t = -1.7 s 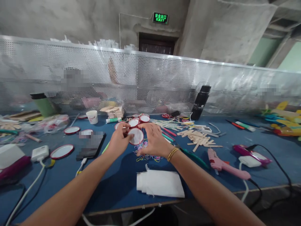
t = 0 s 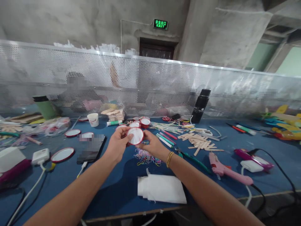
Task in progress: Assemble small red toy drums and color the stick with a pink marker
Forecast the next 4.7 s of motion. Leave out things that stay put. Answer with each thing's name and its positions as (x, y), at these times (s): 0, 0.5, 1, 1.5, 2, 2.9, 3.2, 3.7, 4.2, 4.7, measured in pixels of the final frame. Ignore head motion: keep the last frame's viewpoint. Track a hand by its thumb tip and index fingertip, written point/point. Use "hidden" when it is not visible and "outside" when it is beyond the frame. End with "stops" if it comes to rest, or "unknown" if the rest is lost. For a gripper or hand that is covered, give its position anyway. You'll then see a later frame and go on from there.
round white drum head with red rim: (135, 136) (129, 132) (130, 133) (129, 132) (137, 138) (140, 140) (142, 136) (136, 136) (134, 138) (133, 139)
left hand: (134, 134)/(131, 130) (129, 130)/(125, 126) (130, 131)/(126, 127) (129, 130)/(125, 126) (135, 135)/(133, 130) (138, 134)/(137, 134) (139, 133)/(135, 140) (134, 133)/(131, 138) (132, 135)/(129, 135) (130, 140)/(132, 140)
right hand: (135, 147)/(137, 137) (134, 147)/(132, 146) (134, 148)/(132, 146) (135, 146)/(131, 143) (142, 134)/(139, 133) (143, 134)/(140, 132) (146, 130)/(143, 129) (153, 140)/(152, 142) (149, 138)/(149, 140) (147, 135)/(150, 137)

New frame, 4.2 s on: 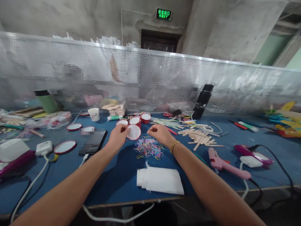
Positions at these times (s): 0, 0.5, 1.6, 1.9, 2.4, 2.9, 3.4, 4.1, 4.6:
round white drum head with red rim: (134, 132) (133, 133) (132, 142) (131, 145) (131, 145) (131, 145) (130, 139) (136, 132) (140, 137)
left hand: (132, 129)/(129, 129) (129, 134)/(131, 134) (149, 153)/(146, 153) (143, 135)/(139, 137) (134, 131)/(132, 133) (129, 137)/(129, 137) (126, 136)/(127, 137) (133, 132)/(130, 131) (137, 136)/(135, 133)
right hand: (149, 133)/(149, 135) (146, 129)/(149, 132) (147, 124)/(150, 128) (143, 128)/(145, 131) (146, 129)/(146, 134) (140, 135)/(139, 121) (137, 148)/(138, 125) (136, 146)/(140, 124) (133, 152)/(137, 127)

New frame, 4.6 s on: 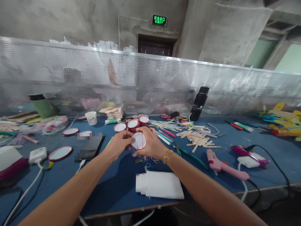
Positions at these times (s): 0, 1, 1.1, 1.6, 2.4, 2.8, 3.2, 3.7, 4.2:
round white drum head with red rim: (138, 141) (135, 132) (130, 129) (128, 126) (132, 128) (136, 131) (141, 134) (142, 133) (144, 134)
left hand: (136, 140)/(134, 137) (134, 133)/(129, 132) (130, 130)/(125, 130) (127, 128)/(121, 129) (130, 130)/(123, 130) (133, 132)/(128, 132) (136, 136)/(132, 134) (136, 134)/(133, 133) (137, 135)/(135, 133)
right hand: (132, 156)/(136, 131) (132, 145)/(137, 129) (133, 141)/(133, 138) (131, 144)/(131, 145) (134, 142)/(134, 143) (140, 135)/(137, 136) (143, 130)/(140, 133) (144, 132)/(140, 132) (145, 131)/(141, 133)

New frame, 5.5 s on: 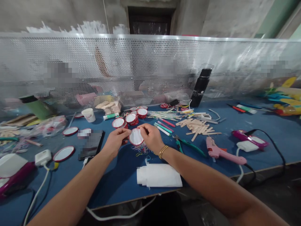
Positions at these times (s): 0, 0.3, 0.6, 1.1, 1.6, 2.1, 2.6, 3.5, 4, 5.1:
round white drum head with red rim: (136, 136) (140, 131) (140, 132) (140, 133) (135, 133) (137, 136) (137, 136) (133, 130) (133, 130) (130, 130)
left hand: (132, 131)/(131, 132) (136, 138)/(137, 127) (137, 141)/(137, 128) (137, 140)/(137, 129) (132, 130)/(132, 129) (134, 132)/(133, 131) (135, 132)/(134, 132) (129, 127)/(129, 123) (128, 128)/(130, 122) (126, 127)/(127, 122)
right hand: (142, 128)/(138, 129) (146, 124)/(142, 125) (146, 124)/(141, 126) (146, 124)/(142, 126) (141, 126)/(138, 128) (140, 127)/(139, 130) (141, 128)/(138, 129) (140, 129)/(136, 123) (140, 128)/(135, 124) (136, 134)/(132, 124)

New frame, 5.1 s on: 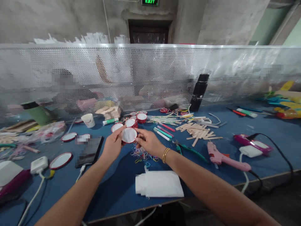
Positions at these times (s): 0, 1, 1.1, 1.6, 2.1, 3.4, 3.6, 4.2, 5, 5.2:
round white drum head with red rim: (129, 135) (136, 141) (136, 141) (136, 142) (132, 138) (130, 143) (130, 142) (133, 134) (140, 127) (145, 126)
pile of colorful rubber bands: (143, 152) (143, 152) (143, 152) (143, 152) (143, 152) (143, 152) (143, 152) (143, 152) (149, 151) (150, 151)
left hand: (125, 132)/(126, 127) (132, 138)/(136, 134) (132, 138)/(136, 135) (132, 138)/(136, 135) (128, 135)/(131, 131) (131, 135)/(131, 138) (126, 131)/(130, 136) (128, 134)/(128, 139) (151, 150)/(145, 135) (156, 148)/(150, 133)
right hand: (135, 139)/(131, 130) (139, 133)/(137, 135) (140, 133)/(137, 136) (140, 134)/(138, 137) (139, 133)/(136, 133) (136, 138)/(133, 138) (137, 137)/(134, 138) (141, 130)/(138, 130) (147, 125)/(146, 125) (148, 124)/(148, 125)

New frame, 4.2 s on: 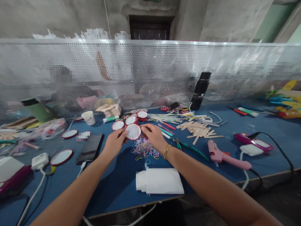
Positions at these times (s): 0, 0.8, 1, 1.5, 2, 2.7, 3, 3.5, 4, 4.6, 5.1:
round white drum head with red rim: (133, 132) (140, 125) (145, 124) (143, 128) (142, 131) stops
pile of colorful rubber bands: (145, 148) (150, 149) (150, 149) (151, 155) stops
left hand: (129, 131)/(128, 136) (151, 148)/(146, 133) (156, 145)/(151, 131) (157, 162)/(161, 150) (129, 126)/(128, 136) (127, 139)/(124, 139) (155, 143)/(158, 149) (134, 153)/(132, 154) (159, 186)/(164, 173) (154, 192)/(158, 175) (146, 153)/(158, 141)
right hand: (142, 128)/(139, 128) (147, 123)/(146, 123) (148, 122)/(149, 123) (145, 127)/(147, 126) (147, 119)/(146, 121) (151, 113)/(156, 124) (152, 104)/(155, 118) (164, 137)/(163, 137) (163, 141)/(162, 142) (157, 136)/(157, 137) (165, 126)/(159, 122)

